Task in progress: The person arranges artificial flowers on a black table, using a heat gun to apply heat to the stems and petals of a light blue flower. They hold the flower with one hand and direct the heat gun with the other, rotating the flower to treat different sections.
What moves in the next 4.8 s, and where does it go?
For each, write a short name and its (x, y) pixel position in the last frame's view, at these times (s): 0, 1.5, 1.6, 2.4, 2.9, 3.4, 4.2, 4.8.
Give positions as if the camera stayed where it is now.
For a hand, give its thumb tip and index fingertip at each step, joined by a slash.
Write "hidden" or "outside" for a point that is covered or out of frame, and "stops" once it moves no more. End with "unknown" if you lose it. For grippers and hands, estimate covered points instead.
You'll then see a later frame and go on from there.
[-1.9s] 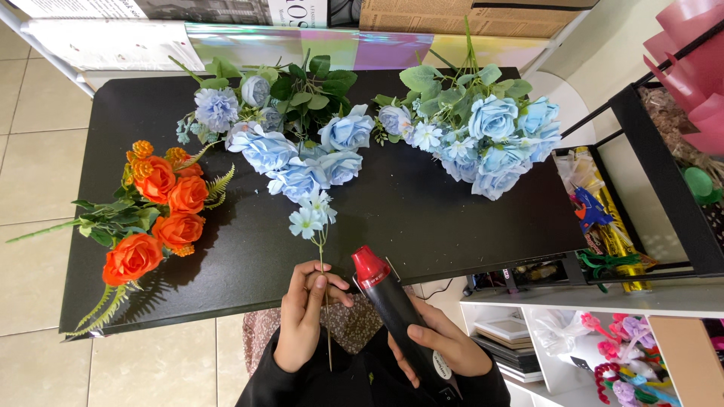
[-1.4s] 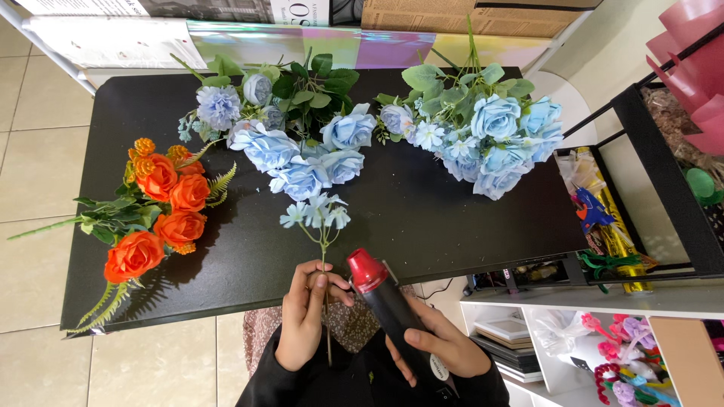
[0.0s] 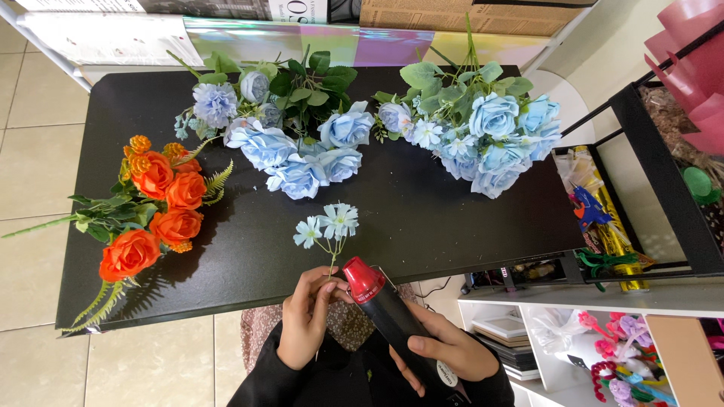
light blue flower sprig on a wooden stick: (334, 259) (333, 269) (333, 269) (335, 274) (328, 280) (330, 279) (321, 270) (323, 261)
black heat gun with red nozzle: (399, 327) (413, 328) (412, 327) (410, 326) (420, 341) (404, 334) (408, 330) (399, 329)
left hand: (328, 286)/(336, 273) (336, 290)/(336, 280) (336, 289)/(335, 280) (336, 289)/(333, 286) (336, 291)/(343, 288) (337, 291)/(343, 287) (329, 291)/(331, 281) (331, 286)/(332, 275)
right hand: (406, 340)/(375, 311) (421, 339)/(386, 300) (421, 338)/(386, 300) (418, 338)/(385, 302) (437, 364)/(399, 330) (414, 349)/(381, 317) (420, 347)/(386, 299) (407, 346)/(378, 321)

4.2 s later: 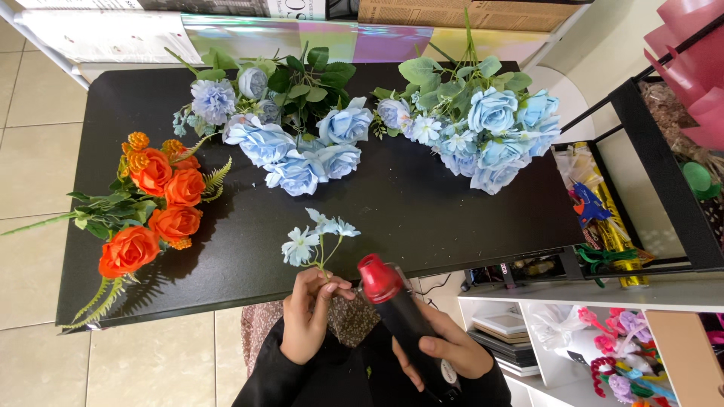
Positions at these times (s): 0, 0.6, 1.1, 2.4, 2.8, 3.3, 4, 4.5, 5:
light blue flower sprig on a wooden stick: (321, 267) (323, 257) (317, 217) (311, 217) (311, 226) (321, 248) (324, 251) stops
black heat gun with red nozzle: (407, 326) (399, 324) (443, 308) (427, 303) (389, 300) (423, 283) (408, 288) stops
left hand: (329, 287)/(330, 277) (331, 283)/(332, 272) (321, 235)/(299, 225) (312, 219)/(323, 212) (319, 221)/(319, 221) (325, 244)/(336, 235) (330, 246)/(341, 237) stops
right hand: (420, 342)/(385, 295) (407, 341)/(378, 317) (457, 320)/(420, 292) (431, 314)/(405, 279) (380, 319)/(384, 276) (406, 298)/(422, 259) (396, 309)/(405, 265) (401, 305)/(409, 265) (401, 302)/(407, 265)

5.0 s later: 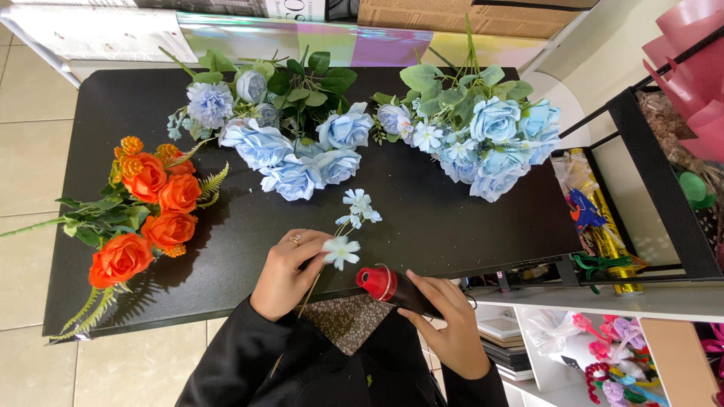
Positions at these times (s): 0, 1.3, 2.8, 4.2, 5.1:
black heat gun with red nozzle: (404, 293) (422, 291) (384, 296) (385, 294) (392, 291)
right hand: (400, 311)/(407, 273) (406, 312)/(423, 268) (378, 323)/(381, 286) (376, 318)/(384, 279) (382, 313)/(391, 272)

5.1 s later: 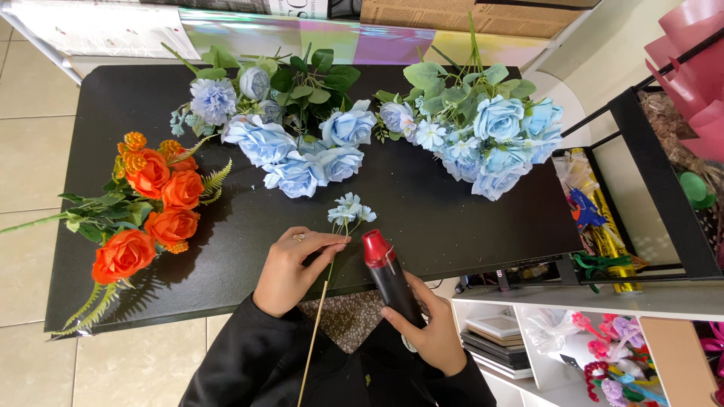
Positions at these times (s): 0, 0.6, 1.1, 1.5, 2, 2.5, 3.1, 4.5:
black heat gun with red nozzle: (394, 288) (407, 284) (444, 281) (419, 292) (406, 301) (402, 303) (403, 302) (404, 286)
left hand: (337, 249)/(345, 238) (337, 250)/(343, 240) (336, 257)/(343, 258) (334, 254)/(338, 260) (333, 254)/(342, 259) (336, 254)/(342, 260) (333, 253)/(343, 259) (339, 252)/(348, 244)
right hand: (384, 310)/(393, 270) (396, 308)/(409, 272) (430, 291)/(443, 263) (409, 314)/(415, 270) (404, 322)/(403, 282) (399, 323)/(398, 284) (402, 325)/(403, 283) (395, 311)/(407, 269)

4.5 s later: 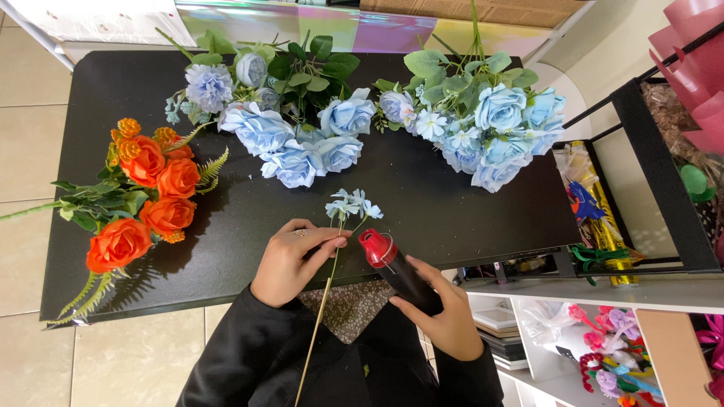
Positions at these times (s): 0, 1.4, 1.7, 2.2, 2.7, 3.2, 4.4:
black heat gun with red nozzle: (404, 277) (406, 279) (402, 280) (429, 266) (419, 278) (409, 278) (407, 283)
right hand: (394, 302)/(406, 260) (397, 307)/(408, 263) (395, 308)/(404, 266) (416, 295)/(436, 258) (411, 306)/(422, 266) (403, 306)/(411, 270) (404, 309)/(409, 273)

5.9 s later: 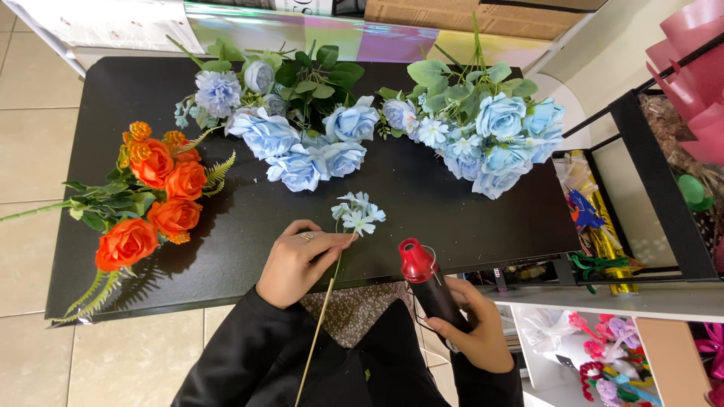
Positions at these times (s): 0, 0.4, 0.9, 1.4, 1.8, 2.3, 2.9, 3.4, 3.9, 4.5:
black heat gun with red nozzle: (434, 294) (422, 293) (417, 298) (419, 294) (424, 285) (424, 286) (420, 287) (415, 287) (452, 285) (427, 284)
left hand: (343, 248)/(352, 235) (339, 248)/(338, 246) (342, 255)/(354, 247) (344, 258)/(349, 256) (343, 255)/(354, 249) (341, 255)/(355, 250) (346, 250)/(356, 240) (346, 251)/(357, 238) (346, 259)/(344, 260) (346, 260)/(348, 259)
right hand: (427, 320)/(434, 282) (416, 320)/(423, 280) (413, 326)/(419, 288) (409, 319)/(419, 277) (419, 308)/(427, 269) (420, 308)/(428, 271) (412, 313)/(423, 272) (408, 310)/(417, 268) (438, 306)/(458, 266) (420, 303)/(432, 267)

